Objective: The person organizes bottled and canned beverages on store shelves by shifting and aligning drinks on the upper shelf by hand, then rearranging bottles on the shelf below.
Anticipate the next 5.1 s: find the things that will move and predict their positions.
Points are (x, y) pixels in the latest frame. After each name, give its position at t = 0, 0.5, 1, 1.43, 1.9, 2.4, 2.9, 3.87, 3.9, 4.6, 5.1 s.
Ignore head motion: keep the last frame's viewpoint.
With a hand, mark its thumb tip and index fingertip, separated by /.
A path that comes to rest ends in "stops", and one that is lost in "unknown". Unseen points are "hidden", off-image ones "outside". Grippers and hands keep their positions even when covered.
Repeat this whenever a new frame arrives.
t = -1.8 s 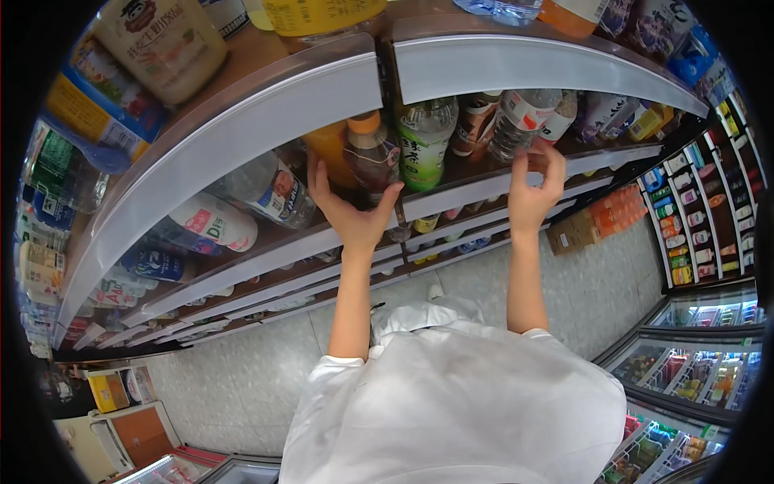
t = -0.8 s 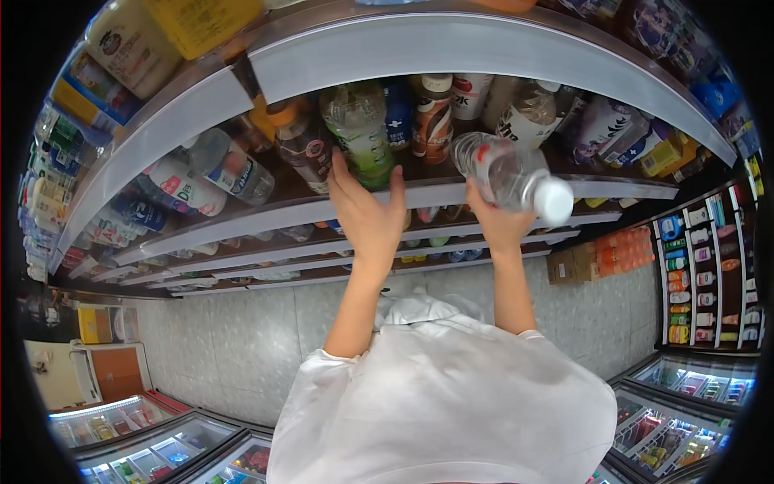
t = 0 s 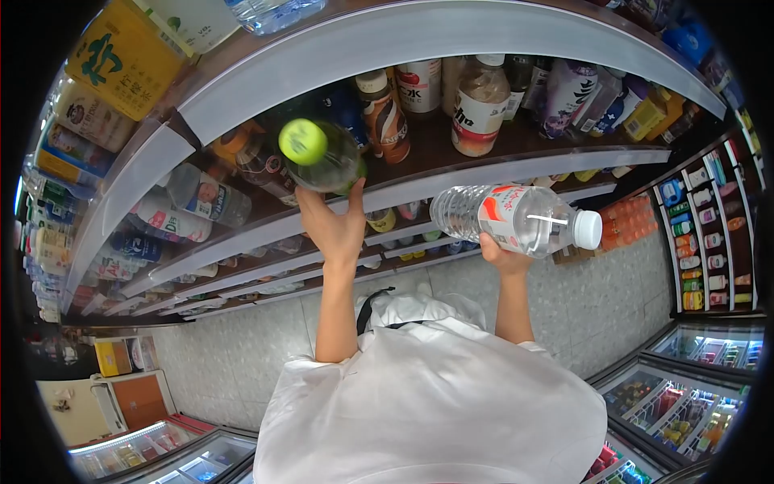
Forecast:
clear water bottle with red and white label: (510, 218) (511, 226) (518, 229) (501, 230) (486, 231) (466, 228) (459, 229) (411, 253) (408, 253) (337, 181) (285, 138)
green tea bottle with lime cap: (322, 155) (392, 147) (431, 115) (460, 107) (454, 99) (437, 104) stops
dark blue bottle with dark cap: (347, 116) (347, 116) (347, 116) (347, 116) (347, 116) (339, 108) (343, 122) (350, 165) (350, 166) (296, 230) (278, 235)
left hand: (355, 180)/(315, 165) (416, 176)/(386, 150) (450, 159)/(406, 114) (471, 153)/(430, 106) (468, 142)/(423, 100) (356, 101)/(311, 81) (345, 117)/(326, 103) (366, 169)/(332, 142) (367, 173)/(332, 145) (321, 237)/(270, 220) (296, 234)/(254, 220)
right hand: (471, 239)/(511, 197) (472, 247)/(523, 204) (483, 246)/(528, 207) (474, 247)/(515, 206) (462, 248)/(496, 207) (443, 246)/(472, 206) (438, 248)/(463, 208) (406, 265)/(439, 224) (403, 265)/(436, 223) (352, 184)/(377, 157) (298, 144)/(318, 114)

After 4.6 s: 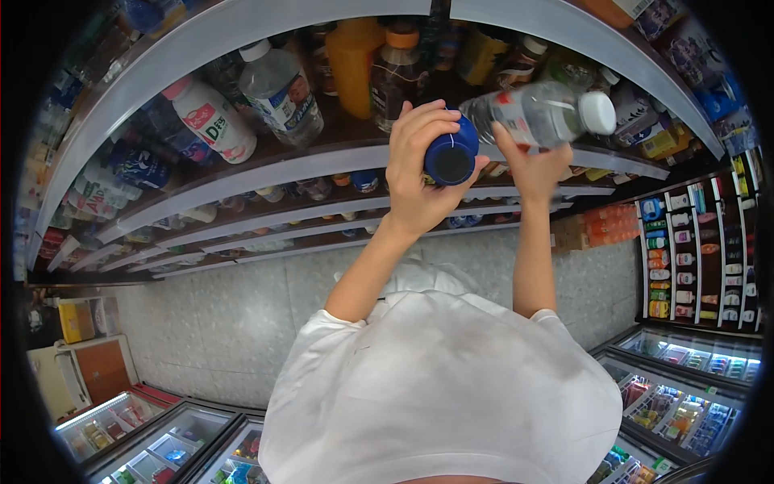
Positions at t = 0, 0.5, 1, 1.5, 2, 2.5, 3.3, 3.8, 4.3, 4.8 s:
clear water bottle with red and white label: (532, 117) (457, 62) (450, 73) stops
dark blue bottle with dark cap: (450, 150) (410, 153) (489, 132) (532, 136) (524, 133) (544, 121) (552, 131) (558, 124) (513, 83) (477, 76)
dark tea bottle with yellow label and cap: (480, 56) (480, 56) (480, 56) hidden hidden hidden (503, 109) (514, 111) (500, 112) (511, 106)
left hand: (487, 162)/(457, 126) (448, 154)/(414, 124) (516, 144)/(499, 105) (557, 73)/(546, 42) (524, 29)/(521, 20) (523, 62)/(517, 35) (523, 112)/(536, 96) (541, 108)/(531, 74) (521, 101)/(514, 70) (534, 97)/(530, 70)
right hand: (493, 127)/(519, 111) (433, 73)/(458, 55) (488, 172)/(512, 117) (509, 149)/(549, 135) (507, 145)/(546, 129) (514, 128)/(555, 122) (515, 130)/(561, 135) (521, 125)/(565, 128) (489, 89)/(528, 80) (501, 97)/(503, 76)

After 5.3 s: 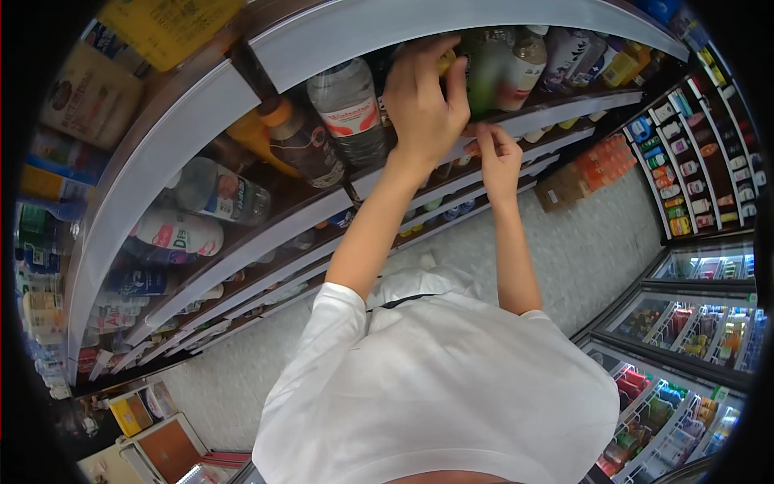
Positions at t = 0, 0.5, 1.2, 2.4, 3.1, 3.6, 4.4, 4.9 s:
dark tea bottle with yellow label and cap: (445, 65) (436, 52) (427, 84) stops
pale drink bottle with white cap and white-pink label: (521, 70) (521, 70) (521, 70) (525, 62) (532, 65) (526, 68) (537, 66) (533, 70)
left hand: (457, 60)/(450, 44) (463, 70)/(453, 40) (457, 181)/(453, 152) (492, 83)/(454, 68) (493, 84)/(452, 67) (493, 86)/(453, 68) (498, 86)/(456, 68) (509, 96)/(488, 73)
right hand: (479, 125)/(469, 127) (470, 148)/(463, 149) (472, 181)/(468, 179) (515, 99)/(521, 60) (518, 95)/(542, 67) (511, 95)/(538, 69) (519, 85)/(553, 64) (566, 68)/(582, 61)

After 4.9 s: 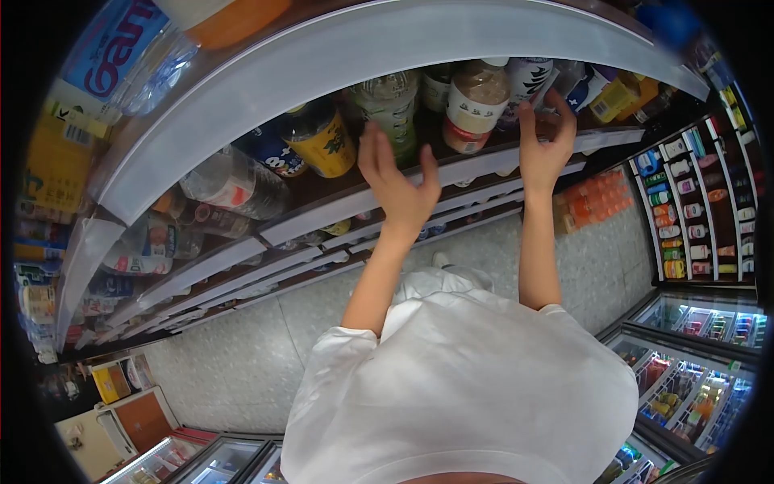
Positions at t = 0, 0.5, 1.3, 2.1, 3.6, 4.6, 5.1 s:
pale drink bottle with white cap and white-pink label: (475, 106) (475, 104) (477, 104) (546, 97) stops
purple and white bottle with black cap: (528, 83) (529, 82) (554, 132) (532, 150) (437, 97) (437, 113) (418, 116)
wide bottle of yellow drink with green lid: (437, 90) (437, 90) (437, 90) (437, 90) hidden (498, 88) (538, 128)
left hand: (422, 147)/(379, 127) (461, 156)/(442, 123) (464, 148)/(445, 124) (433, 154)/(435, 135) (452, 152)/(447, 136) (465, 140)/(415, 136) (451, 146)/(385, 143)
right hand: (520, 104)/(548, 93) (518, 91)/(556, 77) (559, 119)/(578, 113) (557, 126)/(571, 125) (464, 47)/(472, 45) (478, 105)/(498, 59) (544, 126)/(621, 124)

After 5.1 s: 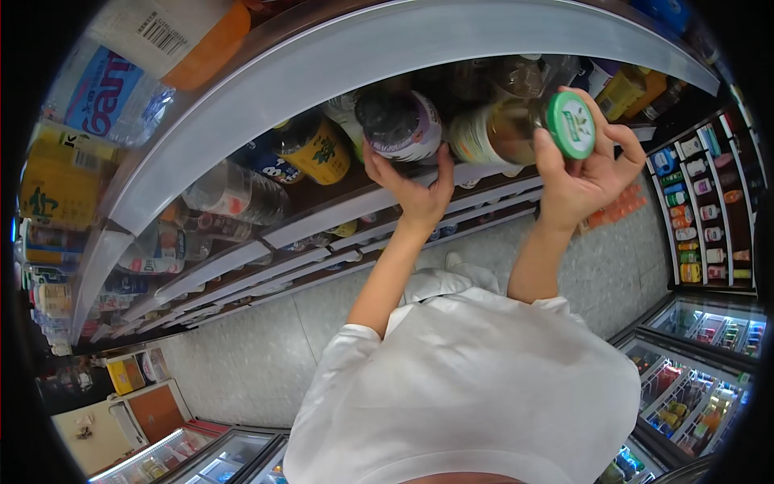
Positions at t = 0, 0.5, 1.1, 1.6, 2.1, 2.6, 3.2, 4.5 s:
pale drink bottle with white cap and white-pink label: (518, 80) (518, 80) (518, 80) (518, 80) (504, 94) (474, 94) (431, 100) (435, 94)
purple and white bottle with black cap: (400, 123) (437, 94) (442, 91) (440, 76) (446, 65) stops
wide bottle of yellow drink with green lid: (520, 131) (543, 188) (519, 176) (540, 179) (547, 185) (543, 169) (505, 118) (476, 84)
left hand: (442, 151)/(367, 153) (454, 122)/(411, 92) (453, 139)/(445, 134) (486, 130)/(461, 94) (510, 130)/(462, 79) (488, 127)/(442, 86) (479, 152)/(434, 116) (476, 129)/(448, 106)
right hand: (526, 128)/(612, 121) (559, 190)/(618, 155) (532, 179)/(589, 130) (555, 182)/(609, 142) (563, 186)/(616, 146) (556, 160)/(600, 130) (510, 98)/(545, 84) (540, 90)/(567, 74)

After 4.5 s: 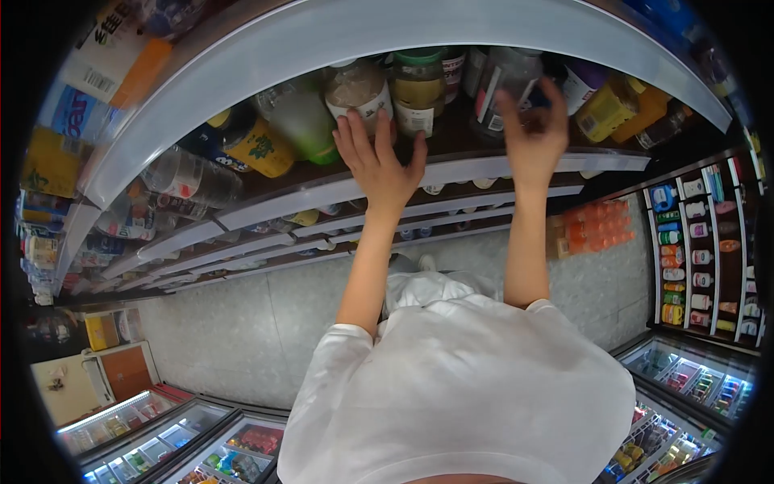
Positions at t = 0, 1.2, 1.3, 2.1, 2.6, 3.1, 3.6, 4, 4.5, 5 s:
pale drink bottle with white cap and white-pink label: (358, 97) (360, 92) (360, 92) (367, 111) stops
clear bottle with pink and blue label: (504, 92) (556, 231) (568, 256) (641, 215) (639, 173) (600, 148) (558, 128) (571, 133) (618, 138) (592, 103)
dark bottle with black cap and white label: (476, 70) (476, 70) (476, 70) (479, 65) (453, 75) (443, 110) (441, 110) (457, 98) (455, 96) (446, 99)
left hand: (420, 135)/(382, 109) (415, 137)/(385, 110) (416, 141)/(384, 115) (529, 43)/(508, 21) (514, 58)/(492, 34) (501, 93)/(455, 60) (486, 101)/(435, 67) (504, 89)/(455, 49) (508, 121)/(481, 95) (490, 125)/(484, 104)
right hand: (495, 96)/(534, 82) (532, 218)/(566, 204) (554, 244)/(580, 232) (628, 222)/(612, 167) (617, 181)/(583, 137) (563, 157)/(552, 111) (520, 128)/(518, 85) (537, 138)/(531, 93) (578, 144)/(580, 112) (542, 107)/(552, 82)

